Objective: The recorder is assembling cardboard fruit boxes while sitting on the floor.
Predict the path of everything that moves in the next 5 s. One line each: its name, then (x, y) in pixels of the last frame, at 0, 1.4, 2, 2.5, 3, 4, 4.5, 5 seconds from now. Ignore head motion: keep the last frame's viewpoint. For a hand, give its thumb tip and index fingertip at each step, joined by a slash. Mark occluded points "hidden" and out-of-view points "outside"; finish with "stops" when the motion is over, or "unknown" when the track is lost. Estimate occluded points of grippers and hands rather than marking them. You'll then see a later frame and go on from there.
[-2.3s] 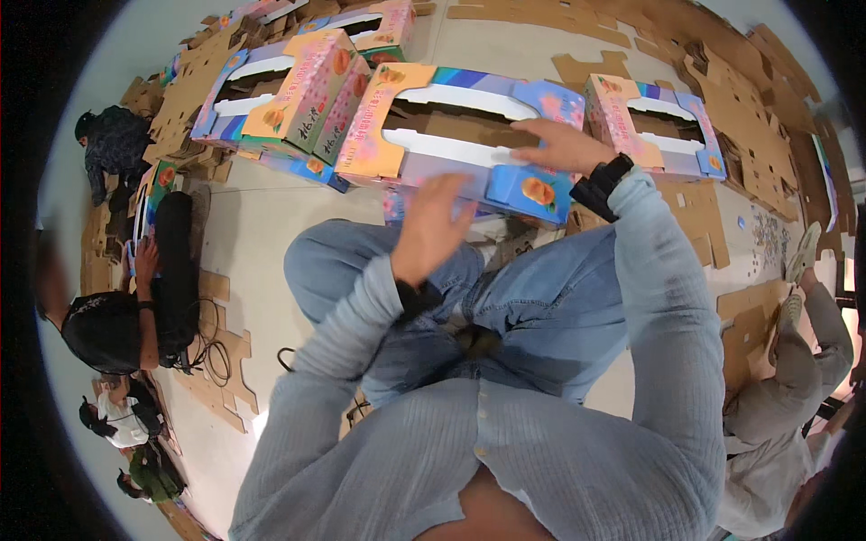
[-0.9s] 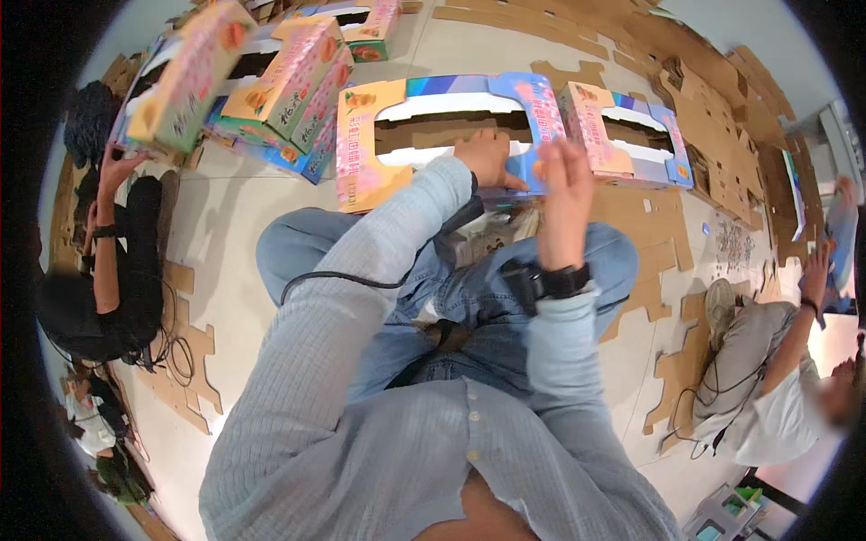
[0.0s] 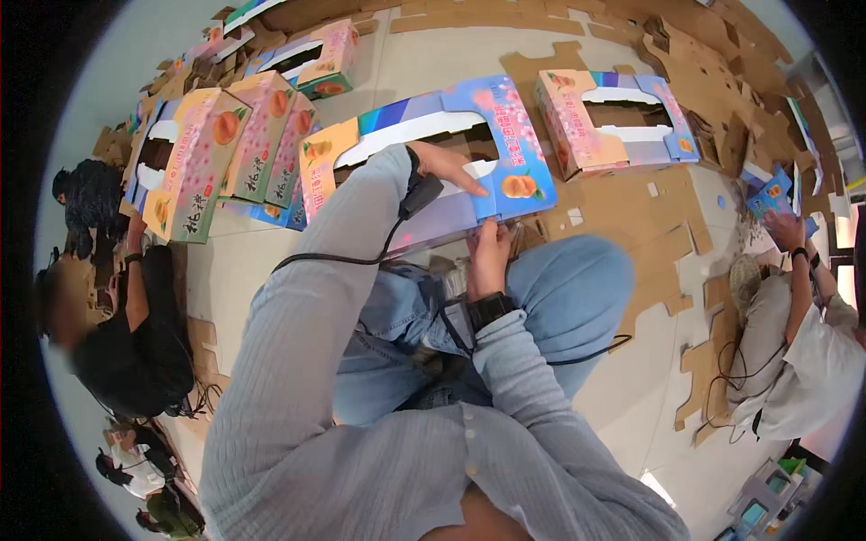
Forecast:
colorful cardboard peach box: (426, 165) (430, 163) (417, 171) (447, 159) (452, 145) (600, 68) (624, 97) (635, 98)
left hand: (485, 198)/(482, 194) (480, 197)/(478, 196) (388, 231)/(385, 190) (462, 205)/(432, 172) (454, 223)/(437, 178) (346, 209)/(320, 176) (359, 212)/(336, 175) (368, 218)/(344, 178)
right hand: (490, 219)/(486, 214) (492, 219)/(494, 212) (491, 210)/(506, 202) (460, 223)/(459, 223) (459, 226)/(455, 222) (618, 108)/(599, 120) (641, 131)/(625, 140) (641, 134)/(618, 145)

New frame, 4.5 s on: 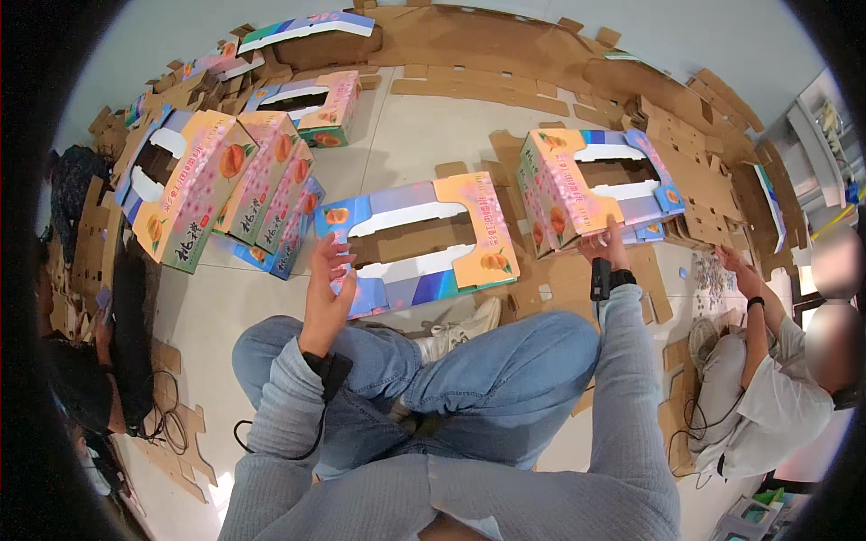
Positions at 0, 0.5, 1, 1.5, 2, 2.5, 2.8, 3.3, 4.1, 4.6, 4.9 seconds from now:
colorful cardboard peach box: (185, 183) (185, 183) (185, 183) (183, 181) (266, 150) (449, 191) (413, 227) (399, 240) (428, 219) (408, 224) (407, 225)
left hand: (351, 273)/(333, 234) (358, 280)/(340, 238) (290, 277)/(265, 245) (156, 222)/(180, 222) (281, 259)/(276, 228) (472, 334)/(452, 289) (410, 354)/(414, 323) (356, 299)/(349, 248) (424, 283)/(399, 236) (419, 277)/(419, 271) (417, 278)/(418, 276)
right hand: (612, 214)/(596, 221) (611, 217)/(589, 226) (620, 217)/(609, 234) (496, 259)/(483, 236) (447, 279)/(437, 259) (540, 232)/(523, 227) (529, 204)/(516, 203) (433, 293)/(418, 289) (423, 288)/(427, 275) (429, 288)/(445, 272) (425, 293)/(443, 272)

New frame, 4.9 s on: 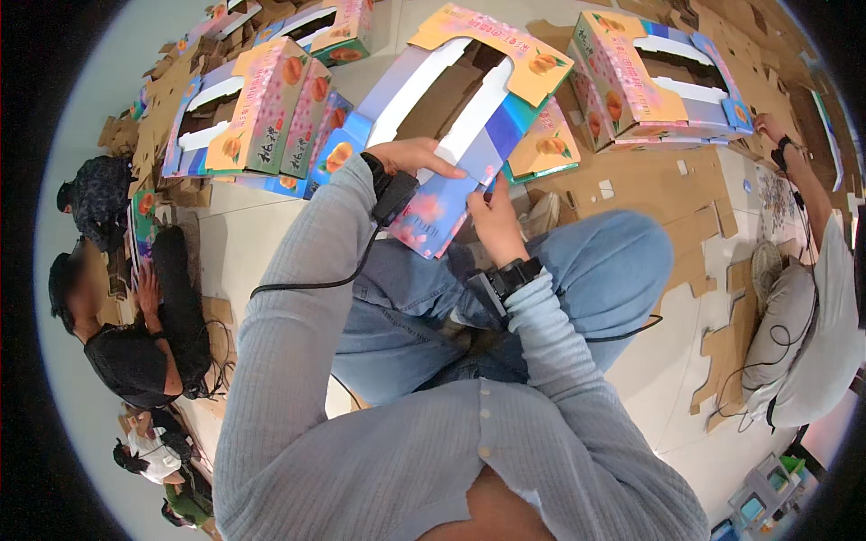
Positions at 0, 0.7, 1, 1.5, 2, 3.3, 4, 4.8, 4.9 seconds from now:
colorful cardboard peach box: (444, 122) (445, 119) (443, 115) (454, 107) (447, 133) (448, 128) (452, 121) (441, 122) (438, 125)
left hand: (461, 177)/(463, 175) (460, 180)/(465, 179) (469, 170)/(476, 159) (456, 144)/(426, 131) (424, 175)/(403, 155) (502, 172)/(490, 148) (500, 165)/(495, 160) (505, 169)/(498, 141) (501, 166)/(487, 129)
right hand: (472, 193)/(491, 170) (469, 192)/(491, 173) (470, 189)/(490, 168) (492, 181)/(510, 170) (512, 179)/(526, 179) stops

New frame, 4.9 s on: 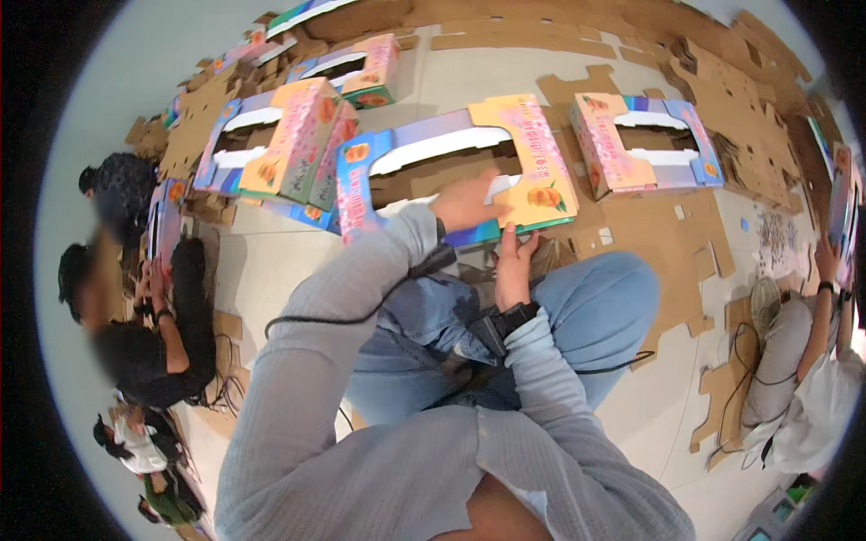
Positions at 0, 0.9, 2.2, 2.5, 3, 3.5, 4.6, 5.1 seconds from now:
colorful cardboard peach box: (453, 173) (472, 173) (389, 113) (437, 130) (457, 179) (457, 173) (466, 170) (465, 172)
left hand: (508, 212)/(497, 178) (421, 237)/(400, 202) (367, 154)/(357, 140) (432, 170)/(447, 160) (456, 210)/(478, 203) (493, 193)/(478, 168) (514, 202)/(514, 200) (518, 206)/(515, 208)
right hand: (512, 226)/(529, 231) (503, 193)/(489, 200) (564, 204)/(543, 196) (512, 253)/(502, 244) (524, 203)/(529, 204) (517, 212)/(537, 214) (520, 218)/(537, 221) (521, 220)/(541, 224)

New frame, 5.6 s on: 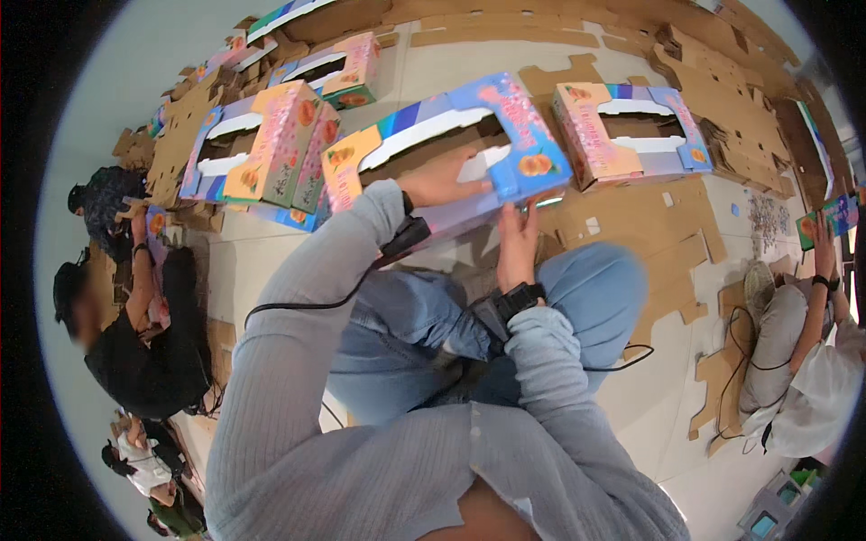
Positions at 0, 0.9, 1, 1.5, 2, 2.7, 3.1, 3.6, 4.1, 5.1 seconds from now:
colorful cardboard peach box: (444, 156) (463, 158) (461, 157) (460, 160) (459, 159) (448, 163) (448, 173) (429, 174) (448, 179) (370, 174)
left hand: (481, 192)/(473, 156) (455, 222)/(438, 182) (455, 230)/(450, 201) (447, 226)/(452, 219) (449, 229)/(455, 225) (456, 251)/(440, 212) (418, 270)/(395, 245) (405, 277)/(407, 259) (427, 308)/(425, 278) (446, 237)/(307, 193)
right hand: (509, 205)/(524, 200) (469, 219)/(471, 215) (468, 221)/(474, 213) (465, 234)/(484, 220) (464, 235)/(487, 225) (460, 228)/(452, 233) (472, 226)/(456, 231) (460, 244)/(441, 239) (514, 214)/(497, 205) (414, 294)/(495, 227)

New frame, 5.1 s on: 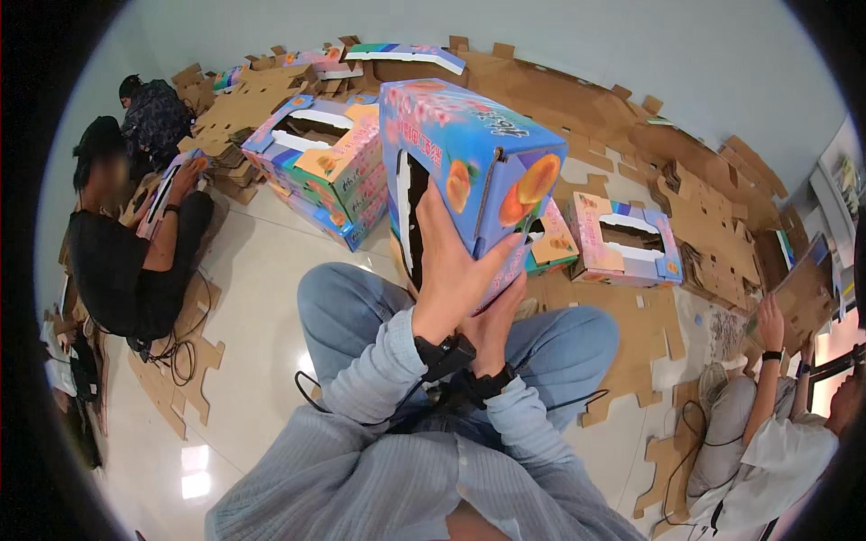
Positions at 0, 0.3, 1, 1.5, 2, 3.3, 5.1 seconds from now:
colorful cardboard peach box: (463, 189) (488, 167) (518, 274) (489, 270) (470, 242) (467, 218) (480, 213)
left hand: (506, 239)/(435, 175) (515, 240)/(462, 155) (546, 285)/(565, 241) (500, 251)/(517, 221) (400, 219)/(414, 206) (427, 232)/(434, 174) (461, 286)/(480, 247)
right hand: (443, 296)/(520, 262) (460, 302)/(526, 257) (594, 285)/(631, 246) (590, 267)/(592, 258) (590, 242)/(585, 232) (471, 238)/(489, 192) (563, 268)/(562, 232)

